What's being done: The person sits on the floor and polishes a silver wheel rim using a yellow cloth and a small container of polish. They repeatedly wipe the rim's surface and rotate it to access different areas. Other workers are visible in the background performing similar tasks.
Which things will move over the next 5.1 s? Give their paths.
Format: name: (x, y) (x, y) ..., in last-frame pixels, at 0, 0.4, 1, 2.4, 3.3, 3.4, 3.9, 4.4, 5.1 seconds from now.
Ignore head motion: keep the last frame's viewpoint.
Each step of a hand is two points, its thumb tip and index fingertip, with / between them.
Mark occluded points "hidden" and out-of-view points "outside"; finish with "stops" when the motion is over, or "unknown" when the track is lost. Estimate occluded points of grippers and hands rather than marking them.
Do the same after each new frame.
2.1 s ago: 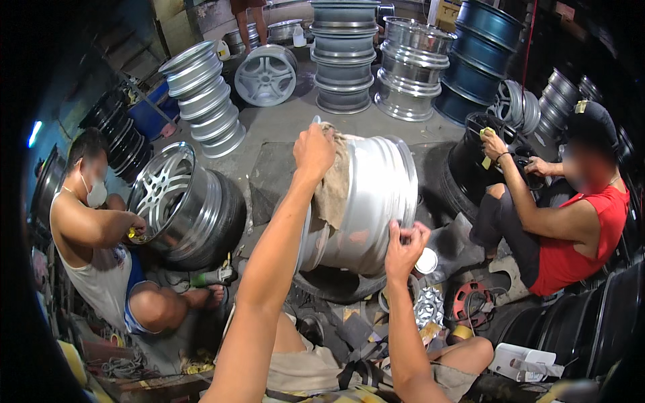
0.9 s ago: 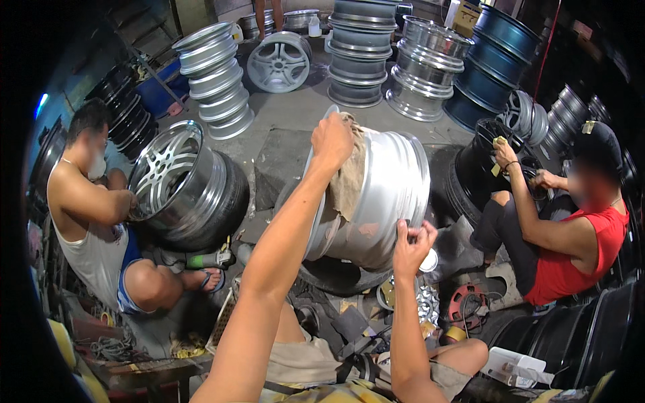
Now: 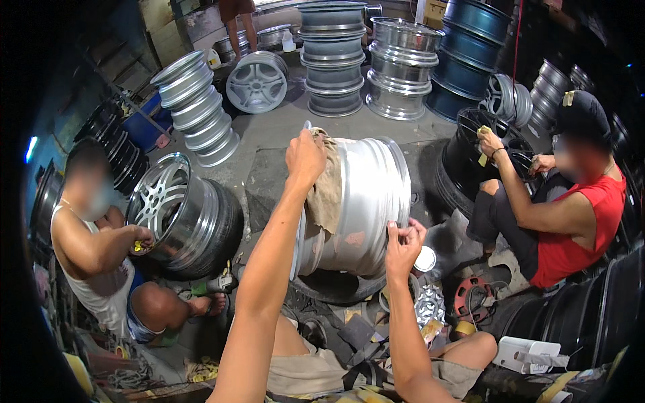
small sandpaper piece: (404, 238) (401, 222) (399, 222) (404, 227) (405, 236) (404, 216) (399, 239) hidden hidden
right hand: (393, 221)/(397, 234) (389, 213)/(396, 225) (389, 215)/(394, 226) (392, 213)/(398, 223) (391, 218)/(399, 229) (389, 208)/(398, 218) (386, 220)/(401, 228) (379, 206)/(416, 197) (383, 205)/(404, 200)

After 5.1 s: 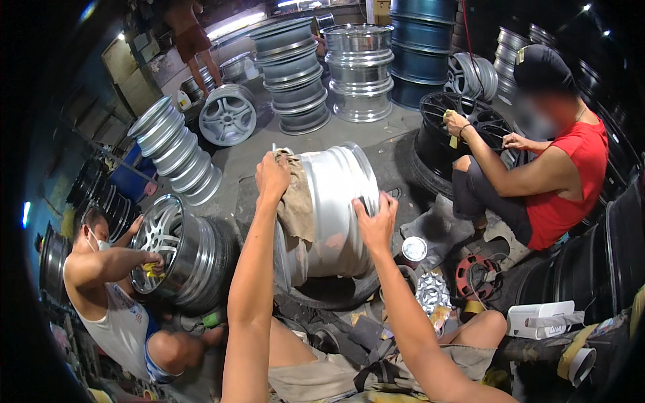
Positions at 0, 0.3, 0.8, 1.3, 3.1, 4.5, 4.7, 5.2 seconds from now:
beige cloth rag: (296, 200) (294, 201) (351, 181) (336, 292) (300, 194) stops
small sandpaper piece: hidden hidden (381, 251) (388, 272) hidden hidden hidden hidden
left hand: (283, 157)/(274, 162) (282, 157)/(272, 161) (349, 183)/(348, 169) (333, 273)/(340, 264) (283, 164)/(273, 168) (286, 163)/(277, 168) stops
right hand: (355, 207)/(375, 198) (360, 205)/(371, 208) (369, 248)/(380, 248) (380, 269)/(389, 271) (367, 218)/(366, 212) (359, 218)/(363, 215) (359, 214)/(361, 210) (359, 225)/(360, 224)

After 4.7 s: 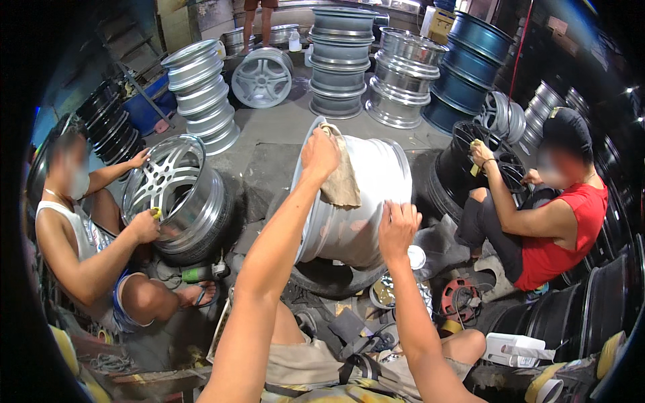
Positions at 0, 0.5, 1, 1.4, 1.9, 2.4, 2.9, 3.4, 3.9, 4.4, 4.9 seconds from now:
beige cloth rag: (342, 174) (340, 175) (336, 172) (357, 171) (344, 306) (326, 308) (335, 313) (339, 314) (333, 320) (335, 311) (335, 311)
small sandpaper piece: hidden hidden hidden hidden hidden hidden hidden hidden hidden (368, 297) (378, 281)
left hand: (334, 138)/(321, 139) (331, 138)/(319, 140) (323, 131)/(312, 129) (374, 174)/(388, 162) (337, 282)/(345, 279) (315, 303)/(318, 298) (322, 315)/(323, 308) (336, 322)/(332, 315) (339, 319)/(336, 311) (362, 304)/(358, 298) (373, 280)/(371, 279)
right hand: (387, 208)/(389, 205) (383, 218)/(385, 217) (375, 247)/(377, 247) (352, 304)/(354, 300) (338, 320)/(338, 314) (348, 332)/(348, 326) (342, 340)/(343, 334) (381, 322)/(384, 319) (365, 332)/(368, 330) (372, 293)/(372, 291) (384, 279)/(384, 285)

